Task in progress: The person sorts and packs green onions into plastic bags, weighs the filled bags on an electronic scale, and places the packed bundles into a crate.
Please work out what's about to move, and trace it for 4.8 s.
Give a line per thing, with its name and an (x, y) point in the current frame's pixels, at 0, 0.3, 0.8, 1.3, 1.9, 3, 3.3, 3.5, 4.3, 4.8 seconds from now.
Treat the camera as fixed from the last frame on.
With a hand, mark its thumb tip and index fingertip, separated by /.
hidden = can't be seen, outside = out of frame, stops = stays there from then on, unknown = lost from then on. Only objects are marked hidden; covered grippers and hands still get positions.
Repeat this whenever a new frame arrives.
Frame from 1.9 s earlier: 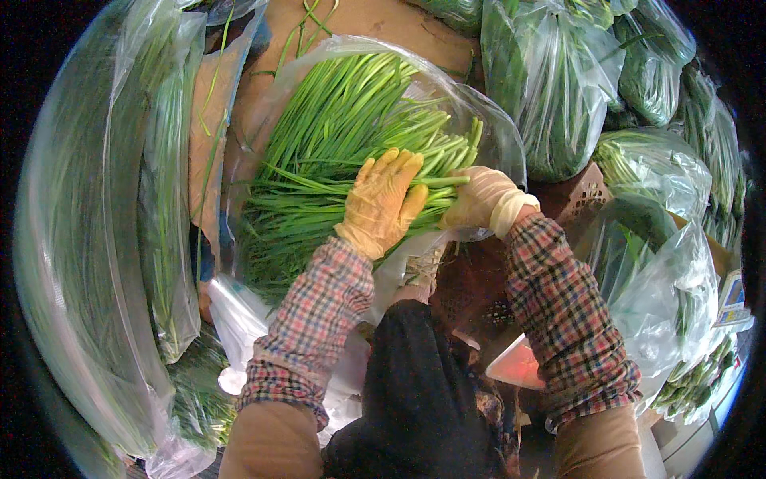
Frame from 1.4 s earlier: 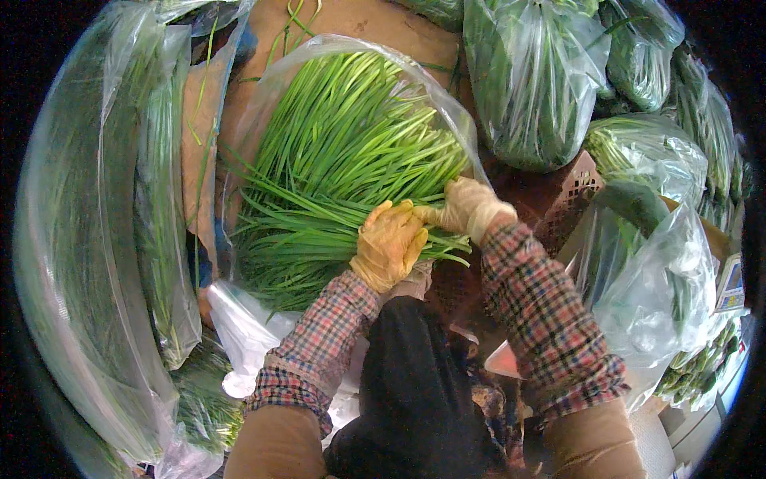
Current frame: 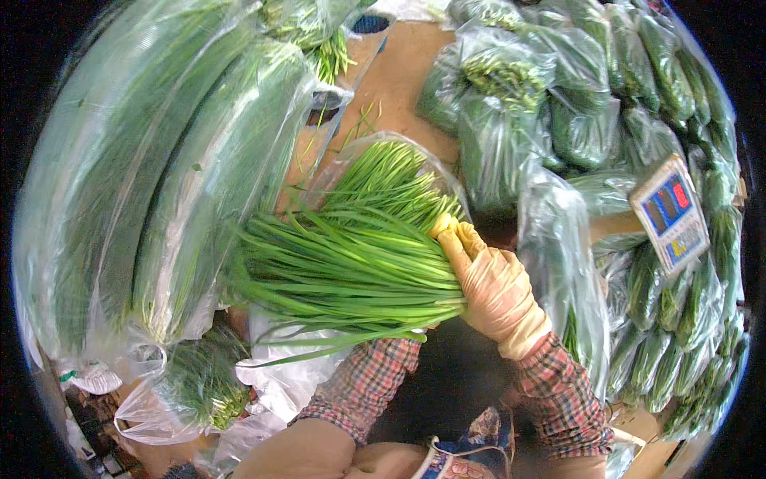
large bunch of green onions: (359, 273) (381, 277) (422, 305) (547, 295) (587, 310) stops
few loose green onion stalks: hidden hidden hidden hidden hidden (366, 256) (373, 221) (402, 200) hidden hidden
long clear plastic bag of green onions: (560, 263) (560, 263) (554, 296) (564, 297) (592, 282) stops
wide clear plastic bag of green onions: (381, 192) (381, 192) (381, 192) (381, 192) (381, 192) (381, 192) (381, 192) (381, 192) (399, 210) (398, 211)
left hand: (444, 264)/(422, 246) (522, 236)/(466, 177) (532, 189)/(528, 177) (551, 173)/(552, 173) (375, 245)/(373, 242) (323, 218)/(339, 214) (324, 194)/(340, 189) (384, 235)/(383, 230) (443, 237)/(434, 206) (449, 244)/(441, 229)
right hand: (462, 276)/(451, 225) (522, 329)/(539, 287) (534, 365)/(574, 333) (565, 365)/(586, 345) (481, 344)/(484, 317) (426, 254)/(418, 262) (411, 244)/(400, 253) (443, 232)/(429, 241) (473, 212)/(489, 189) (483, 212)/(494, 196)

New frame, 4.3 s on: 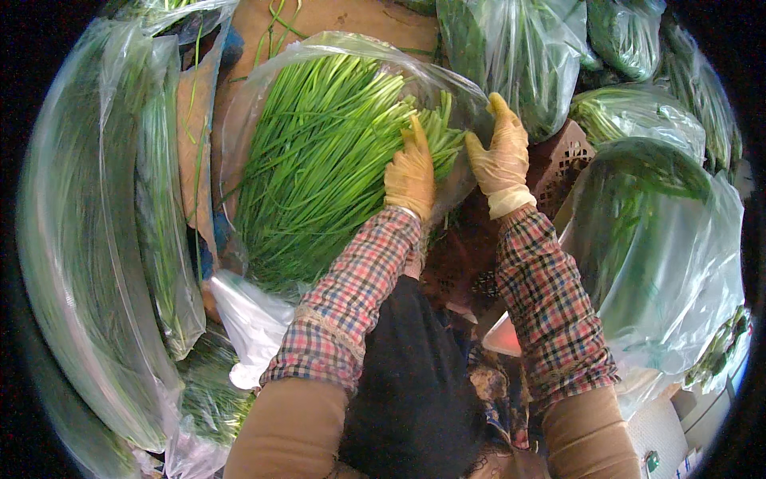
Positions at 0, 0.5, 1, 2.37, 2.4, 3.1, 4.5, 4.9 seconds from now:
bunch of green onions: (365, 198) (360, 203) (351, 232) (311, 262) (298, 269) outside outside outside
wide clear plastic bag of green onions: (347, 156) (348, 153) (338, 156) (335, 223) stops
left hand: (426, 166)/(405, 123) (436, 182)/(421, 159) (437, 214)/(430, 177) (341, 262)/(333, 228) (327, 272)/(318, 237) outside unknown
right hand: (469, 134)/(494, 98) (485, 131)/(499, 104) (455, 152)/(467, 152) (540, 308)/(530, 265) (534, 322)/(525, 279) outside/(379, 478) outside outside

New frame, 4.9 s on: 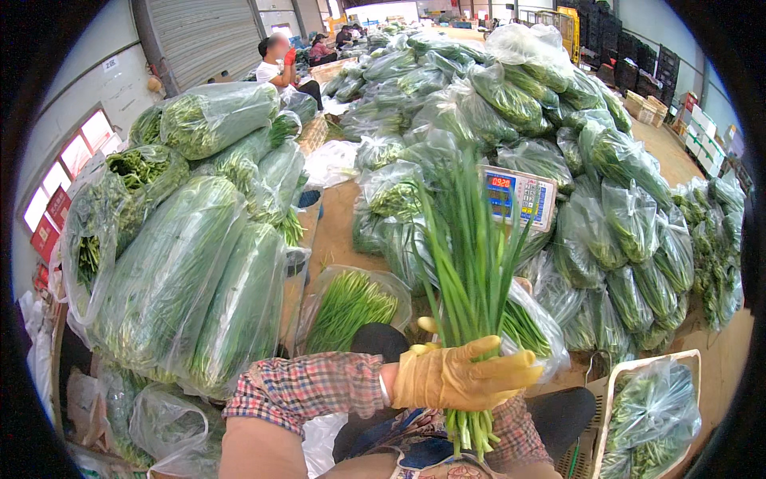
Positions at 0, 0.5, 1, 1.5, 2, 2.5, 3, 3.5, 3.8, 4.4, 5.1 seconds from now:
bunch of green onions: (473, 305) (596, 276) (458, 285) (479, 285) (479, 285) (479, 285) (479, 285) (479, 285) (479, 285) hidden hidden
long clear plastic bag of green onions: (515, 321) (515, 321) (484, 285) (444, 255) stops
small green onion leaf scrap: hidden hidden hidden hidden hidden hidden (409, 393) (409, 353) (432, 309) hidden hidden
left hand: (490, 389)/(516, 390) (423, 254)/(387, 230) (414, 243)/(420, 241) (401, 234)/(396, 227) (389, 240)/(387, 234) (335, 255)/(339, 250) (314, 255)/(323, 241) (353, 287)/(359, 285) (396, 304)/(395, 281) (366, 302)/(357, 283) (383, 322)/(375, 304)
right hand: (503, 324)/(469, 318) (560, 309)/(563, 280) (510, 320)/(515, 298) (445, 361)/(446, 353) (395, 399)/(393, 397) (413, 419)/(413, 409) (406, 412)/(402, 401) (408, 356)/(407, 352) (418, 306)/(415, 303) (392, 323)/(393, 315) (392, 319)/(403, 304)

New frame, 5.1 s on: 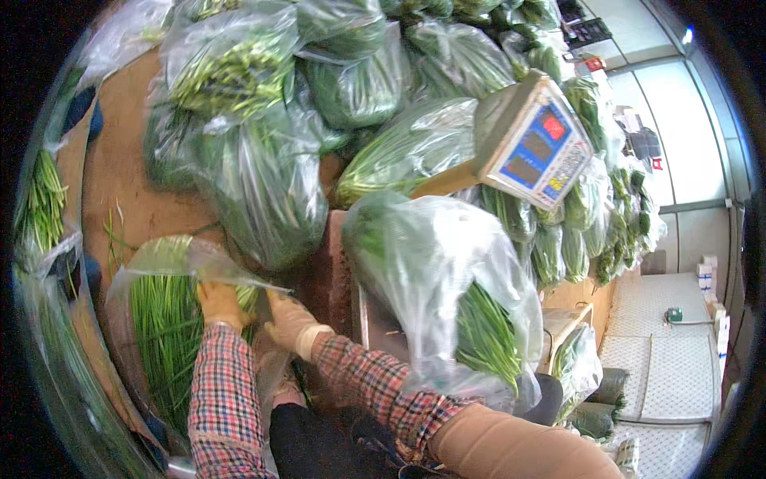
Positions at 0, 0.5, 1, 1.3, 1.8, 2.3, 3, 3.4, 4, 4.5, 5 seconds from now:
bunch of green onions: (215, 335) (216, 344) (242, 366) (240, 371) (238, 372) (255, 367) (234, 408) outside hidden outside (468, 305)
long clear plastic bag of green onions: (443, 293) (443, 293) (443, 293) (443, 293) (443, 293) (443, 293) (443, 293) (443, 293) (443, 293) (460, 303) (492, 322)
wide clear plastic bag of green onions: (186, 329) (189, 337) (208, 327) (203, 329) (190, 345) stops
left hand: (249, 316)/(225, 283) (247, 314)/(228, 293) (284, 345)/(267, 323) (292, 352)/(280, 331) (300, 346)/(263, 315) (264, 316)/(264, 304) (276, 425)/(287, 414) (287, 404)/(271, 392) (357, 293)/(279, 228) (345, 209)/(334, 191) (409, 227)/(399, 209)
right hand: (270, 324)/(276, 286) (274, 321)/(277, 287) (262, 291)/(266, 288) (271, 308)/(281, 300) (273, 352)/(293, 335) (308, 341)/(301, 327) (283, 370)/(273, 361) outside outside/(586, 476) (487, 383)/(523, 348) (515, 314)/(515, 296)

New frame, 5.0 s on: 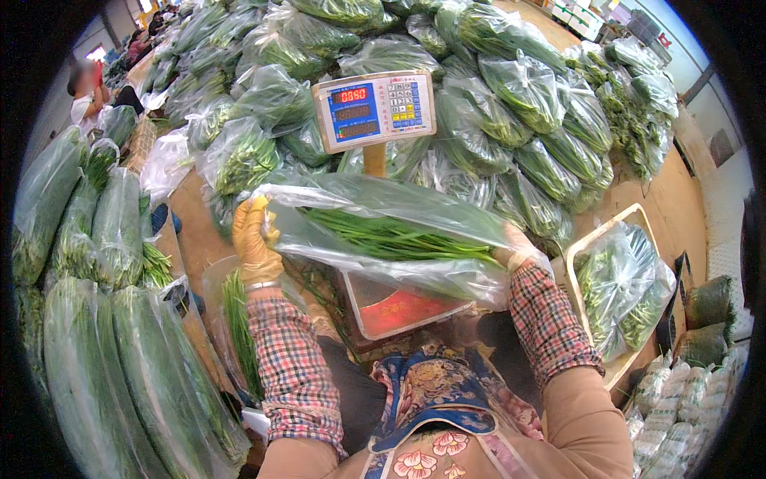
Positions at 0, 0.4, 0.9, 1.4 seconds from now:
bunch of green onions: (401, 237) (395, 223) (398, 218) (400, 228)
left hand: (259, 202)/(258, 198) (272, 218)/(243, 210) (288, 199)/(263, 196) (291, 210)/(292, 207)
right hand: (481, 234)/(476, 218) (474, 252)/(476, 229) (493, 241)/(489, 219) (495, 238)/(495, 220)

